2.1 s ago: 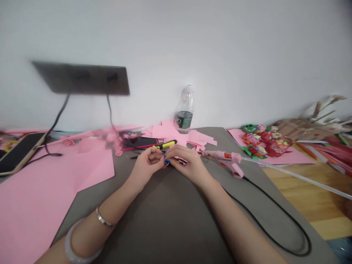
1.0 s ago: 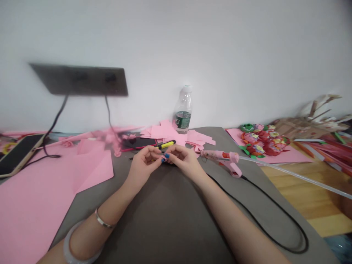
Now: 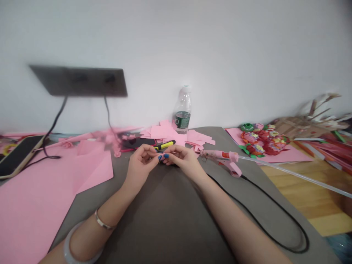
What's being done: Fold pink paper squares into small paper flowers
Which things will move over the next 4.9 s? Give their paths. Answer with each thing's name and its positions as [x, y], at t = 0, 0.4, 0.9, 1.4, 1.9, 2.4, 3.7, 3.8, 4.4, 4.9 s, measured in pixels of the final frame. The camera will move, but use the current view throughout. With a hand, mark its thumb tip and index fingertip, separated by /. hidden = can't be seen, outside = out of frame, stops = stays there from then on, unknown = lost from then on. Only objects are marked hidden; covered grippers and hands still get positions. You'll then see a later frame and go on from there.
left hand: [161, 156]/[155, 153] [163, 157]/[158, 156] [162, 156]/[153, 154] [161, 158]/[154, 151] [161, 157]/[159, 154] stops

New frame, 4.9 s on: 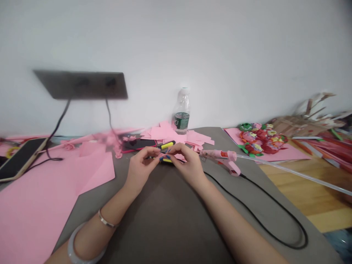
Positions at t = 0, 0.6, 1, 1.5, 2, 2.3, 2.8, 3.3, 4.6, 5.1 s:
right hand: [169, 154]/[169, 155] [168, 154]/[168, 156] [168, 155]/[170, 155] [161, 156]/[163, 160] [165, 154]/[166, 159] [165, 155]/[166, 159] [165, 155]/[167, 160] [165, 157]/[167, 162] [167, 159]/[167, 161] [166, 160]/[166, 162]

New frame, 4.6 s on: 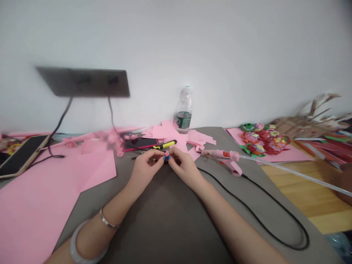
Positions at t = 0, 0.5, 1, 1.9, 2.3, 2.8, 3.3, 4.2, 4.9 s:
small folded pink paper piece: [167, 154] [165, 155] [164, 156] [164, 155] [164, 154] [164, 153] [165, 154] [165, 157] [165, 161]
left hand: [164, 158]/[165, 156] [163, 158]/[164, 153] [163, 158]/[165, 156] [161, 156]/[165, 155] [161, 156]/[163, 153] [164, 156]/[163, 152] [164, 156]/[163, 153] [164, 155]/[160, 152] [164, 155]/[158, 153]

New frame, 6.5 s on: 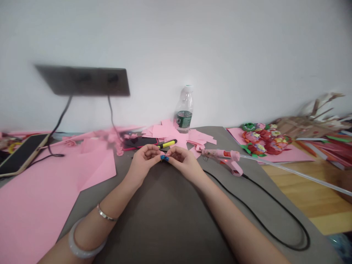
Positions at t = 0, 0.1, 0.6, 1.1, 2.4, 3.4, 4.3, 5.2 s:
left hand: [164, 155]/[158, 151] [165, 155]/[159, 151] [165, 155]/[161, 153] [163, 155]/[164, 156] [165, 154]/[162, 156] [168, 154]/[165, 156] [168, 156]/[165, 156] [168, 156]/[165, 160]

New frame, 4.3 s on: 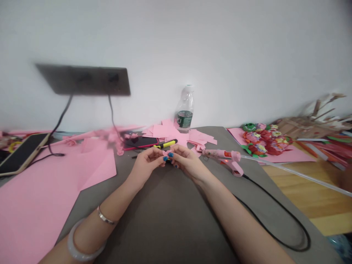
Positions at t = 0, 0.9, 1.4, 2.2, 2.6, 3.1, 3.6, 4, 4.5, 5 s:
left hand: [169, 156]/[165, 155] [168, 156]/[166, 160] [161, 148]/[161, 151] [165, 156]/[162, 150] [161, 156]/[163, 152] [164, 156]/[163, 157] stops

